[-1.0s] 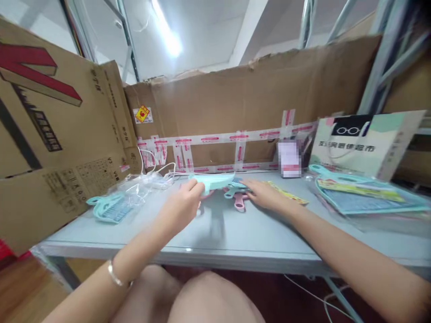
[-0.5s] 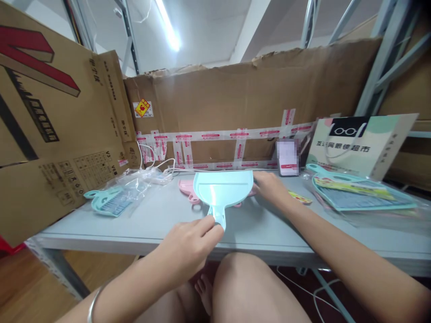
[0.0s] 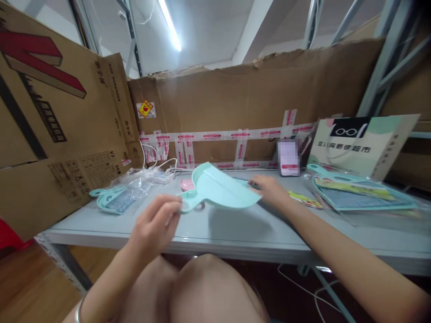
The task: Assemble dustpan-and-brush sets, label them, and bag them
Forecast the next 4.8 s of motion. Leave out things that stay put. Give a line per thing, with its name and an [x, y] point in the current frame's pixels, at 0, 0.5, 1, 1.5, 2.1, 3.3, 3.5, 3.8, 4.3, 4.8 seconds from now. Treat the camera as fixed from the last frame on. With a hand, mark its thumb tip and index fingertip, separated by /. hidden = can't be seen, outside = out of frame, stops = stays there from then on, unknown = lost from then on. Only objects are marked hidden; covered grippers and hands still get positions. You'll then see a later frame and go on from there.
teal dustpan: [221, 188] [228, 222] [233, 231] [233, 235] [231, 240] [238, 250] [234, 240] [227, 227] [227, 210] [228, 206]
teal hand brush: [242, 182] [242, 182] [242, 182] [237, 184] [259, 177] [230, 234] [226, 222] [219, 206] [221, 191] [222, 186]
left hand: [175, 208]/[185, 210] [213, 162]/[206, 159] [215, 217]/[217, 199] [208, 216]/[212, 202] [207, 211]/[209, 194] [220, 215]/[219, 204] [218, 208]/[218, 200] [213, 197]/[214, 192] [216, 188]/[216, 185] [215, 184]/[217, 183]
right hand: [249, 186]/[247, 187] [239, 182]/[228, 180] [244, 198]/[234, 200] [240, 194]/[242, 198] [280, 153]/[275, 158] [235, 207]/[238, 207] [234, 203]/[236, 199] [229, 197]/[227, 198] [222, 182]/[218, 187] [221, 176]/[218, 184]

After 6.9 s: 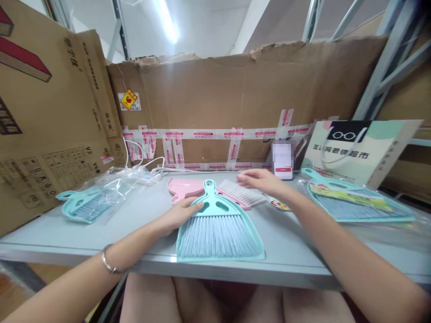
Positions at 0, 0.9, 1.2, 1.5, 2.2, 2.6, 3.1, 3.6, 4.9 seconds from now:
teal dustpan: [219, 228] [218, 220] [224, 198] [215, 192] [215, 183] [223, 190] [229, 187] [264, 192] [248, 261]
teal hand brush: [215, 218] [214, 208] [220, 189] [211, 181] [207, 173] [216, 179] [222, 177] [254, 180] [233, 234]
yellow-green label card: [281, 205] [279, 151] [251, 155] [222, 187] [218, 178] [226, 184] [233, 182] [269, 186] [249, 251]
clear plastic bag: [127, 181] [127, 181] [127, 181] [127, 181] [127, 181] [127, 181] [124, 188] [177, 209] [178, 208]
left hand: [207, 201]/[208, 203] [204, 195]/[207, 196] [209, 179]/[210, 179] [198, 175]/[201, 175] [207, 185]/[197, 174] [195, 177]/[195, 177] [119, 180]/[125, 182] [141, 202]/[150, 203] [196, 228]/[202, 238]
right hand: [237, 178]/[236, 180] [282, 144]/[288, 147] [245, 159]/[250, 161] [226, 181]/[237, 186] [236, 181]/[257, 176] [224, 189]/[224, 182] [229, 186]/[229, 180] [263, 191]/[264, 180] [248, 249]/[242, 230]

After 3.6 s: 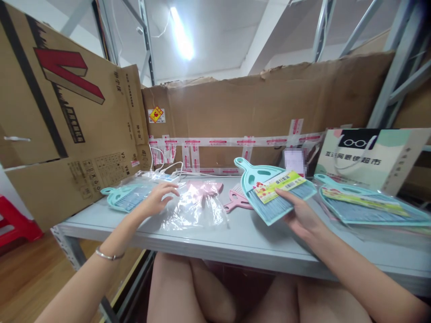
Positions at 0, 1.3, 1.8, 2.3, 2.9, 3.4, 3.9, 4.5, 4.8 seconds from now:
teal dustpan: [275, 191] [260, 243] [256, 245] [251, 230] [258, 222] [258, 228] [254, 238] [249, 235] [245, 229]
teal hand brush: [265, 181] [247, 222] [245, 222] [239, 219] [250, 209] [251, 216] [248, 225] [244, 221] [241, 217]
yellow-green label card: [279, 186] [261, 233] [254, 237] [258, 228] [260, 225] [259, 227] [257, 239] [254, 236] [250, 230]
clear plastic bag: [195, 206] [200, 202] [214, 208] [243, 217] [258, 223] [258, 230] [254, 240] [249, 235] [246, 230]
left hand: [170, 196]/[176, 197] [218, 214]/[222, 222] [233, 226]/[235, 234] [243, 247]/[244, 250] [234, 242]/[232, 225] [233, 239]/[234, 237] [227, 243]/[229, 250] [227, 265]/[233, 259] [221, 242]/[221, 249]
right hand: [274, 190]/[274, 182] [259, 231]/[255, 221] [250, 236]/[247, 225] [246, 234]/[245, 221] [251, 227]/[260, 210] [260, 237]/[254, 217] unknown

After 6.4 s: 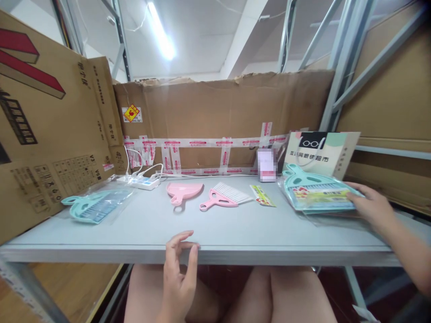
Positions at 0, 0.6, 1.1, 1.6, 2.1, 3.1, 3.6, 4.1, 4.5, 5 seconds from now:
yellow-green label card: [325, 194] [323, 199] [328, 207] stops
clear plastic bag: [319, 195] [318, 199] [323, 203] stops
pink dustpan: [184, 191] [184, 191] [184, 191] [182, 190] [180, 191] [227, 199] [215, 200] [212, 178] [198, 169] [222, 198]
pink brush with white bristles: [226, 196] [226, 196] [226, 196] [226, 196] [226, 196] hidden hidden hidden [223, 195] [223, 187]
left hand: [192, 250]/[187, 237] [192, 257]/[194, 247] [184, 214]/[187, 207] [195, 194]/[198, 195] [186, 193]/[188, 191] [192, 173]/[196, 169] [201, 184]/[204, 183] [190, 169]/[192, 169] [181, 168]/[183, 156] [207, 173]/[220, 178]
right hand: [347, 190]/[341, 185] [347, 191]/[351, 187] [371, 191]/[362, 186] [354, 192]/[346, 190] [348, 180]/[333, 179] [231, 185]/[228, 182] [229, 189]/[225, 187] unknown

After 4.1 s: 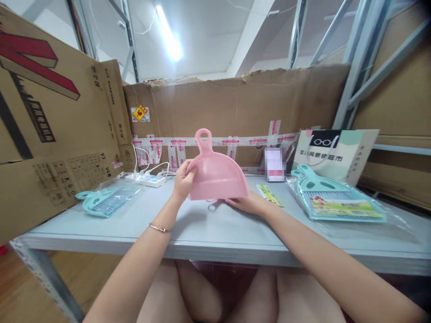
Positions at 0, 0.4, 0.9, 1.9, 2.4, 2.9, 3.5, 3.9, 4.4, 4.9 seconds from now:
pink dustpan: [217, 176] [203, 166] [227, 196] [228, 197] [229, 200] stops
left hand: [196, 166]/[197, 166] [186, 165]/[189, 153] [213, 170]/[225, 175] [215, 176]/[218, 182] [216, 179]/[218, 184] [217, 181]/[215, 186] [224, 170]/[227, 179] [227, 170]/[222, 182] [226, 171]/[221, 182] [224, 173]/[218, 184]

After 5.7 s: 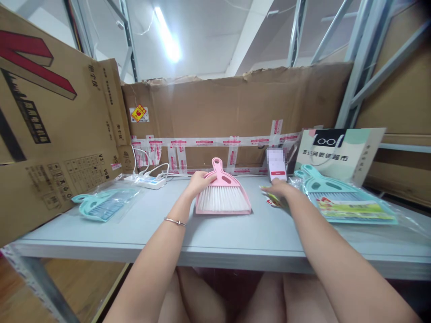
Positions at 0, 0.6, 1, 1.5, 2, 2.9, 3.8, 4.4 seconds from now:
pink dustpan: [223, 195] [223, 193] [224, 192] [222, 190] [219, 189] [217, 179] [234, 176] [236, 176]
pink brush with white bristles: [221, 187] [221, 185] [222, 184] [219, 183] [217, 182] [213, 172] [229, 170] [231, 170]
yellow-green label card: [271, 196] [270, 197] [262, 203] [246, 167] [221, 196] [220, 181] [236, 177] [239, 176]
clear plastic bag: [120, 197] [120, 197] [120, 197] [120, 197] [120, 197] [120, 197] [123, 191] [187, 198]
left hand: [218, 176]/[209, 184] [218, 175]/[211, 182] [218, 174]/[214, 181] [213, 175]/[210, 181] [216, 175]/[213, 181] [217, 180]/[212, 170] [145, 184]/[151, 184] [204, 195]/[197, 191]
right hand: [261, 188]/[268, 181] [257, 196]/[265, 184] [253, 195]/[260, 191] [252, 172]/[246, 170] [229, 198]/[225, 192] [232, 176]/[245, 174] [235, 175]/[235, 171] [236, 175]/[236, 170]

